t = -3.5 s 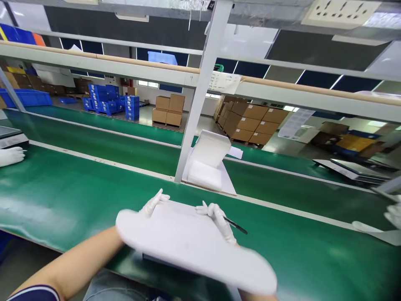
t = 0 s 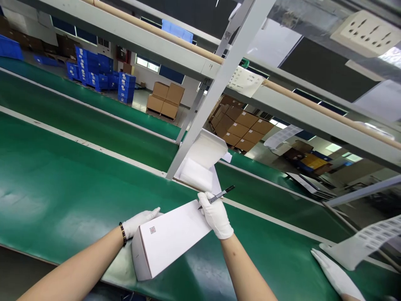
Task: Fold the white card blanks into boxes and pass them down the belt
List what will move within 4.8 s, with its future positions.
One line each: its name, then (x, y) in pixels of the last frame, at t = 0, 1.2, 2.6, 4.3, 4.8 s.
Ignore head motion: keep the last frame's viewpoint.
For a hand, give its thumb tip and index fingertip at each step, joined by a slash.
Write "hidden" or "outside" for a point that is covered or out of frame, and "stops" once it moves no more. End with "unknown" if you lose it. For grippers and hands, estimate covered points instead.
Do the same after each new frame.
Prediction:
white cardboard box: (172, 240) (193, 231) hidden hidden hidden
black marker pen: (218, 196) (153, 258) (207, 186) hidden hidden
right hand: (198, 191)/(204, 204) (165, 242)/(160, 227) (211, 180)/(211, 175) unknown

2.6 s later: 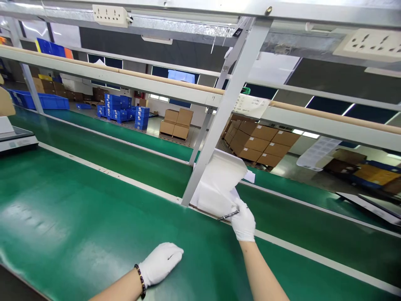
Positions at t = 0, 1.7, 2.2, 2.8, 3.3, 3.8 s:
white cardboard box: (5, 125) (5, 125) (25, 198) hidden outside (163, 272)
black marker pen: (229, 215) hidden hidden outside (169, 277) (164, 283)
white foam sheet: (215, 199) hidden hidden (147, 258) (162, 261) (165, 252)
left hand: (181, 253)/(185, 256) (116, 227)/(116, 215) (56, 200)/(59, 190) outside (157, 255)/(160, 221) (165, 256)/(170, 234)

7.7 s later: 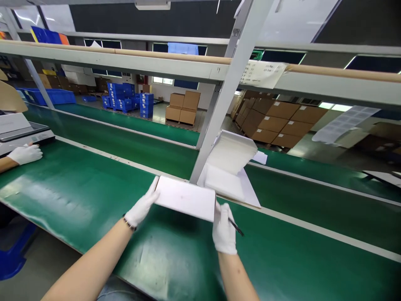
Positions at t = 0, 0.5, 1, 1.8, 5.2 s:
white cardboard box: (185, 201) (188, 224) (203, 254) (202, 253) hidden
black marker pen: (234, 225) (242, 279) (273, 229) (264, 232) hidden
left hand: (158, 184)/(160, 177) (172, 199)/(172, 187) (189, 222)/(185, 233) (188, 218)/(191, 229) unknown
right hand: (221, 200)/(214, 205) (226, 244)/(215, 236) (239, 214)/(246, 232) (234, 220)/(251, 240) unknown

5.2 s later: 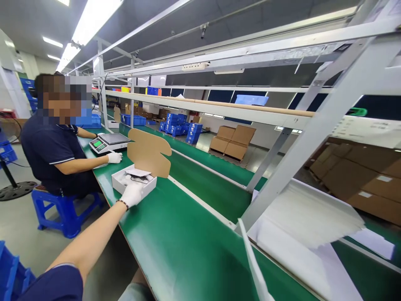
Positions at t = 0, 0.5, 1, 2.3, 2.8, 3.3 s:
white cardboard box: hidden (209, 273) (223, 281) (238, 280) outside (222, 300)
black marker pen: hidden outside (214, 294) outside outside outside
white foam sheet: hidden (209, 261) (222, 274) (229, 276) hidden hidden

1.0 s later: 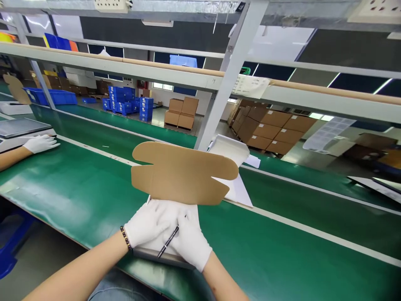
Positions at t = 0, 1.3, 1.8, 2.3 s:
white cardboard box: (170, 230) (177, 224) (173, 245) (173, 241)
black marker pen: (169, 241) (251, 225) outside outside
left hand: (171, 222)/(173, 207) (162, 189)/(165, 182) (152, 248)/(162, 222) (151, 253)/(149, 225)
right hand: (170, 231)/(175, 222) (235, 202)/(219, 209) (206, 278)/(202, 271) (195, 275)/(201, 285)

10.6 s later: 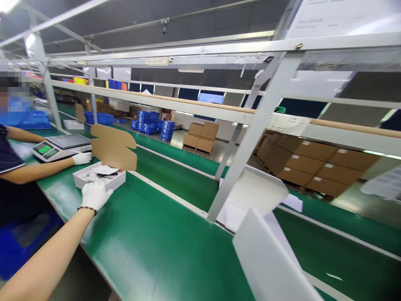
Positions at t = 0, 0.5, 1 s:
white cardboard box: hidden (102, 192) (185, 265)

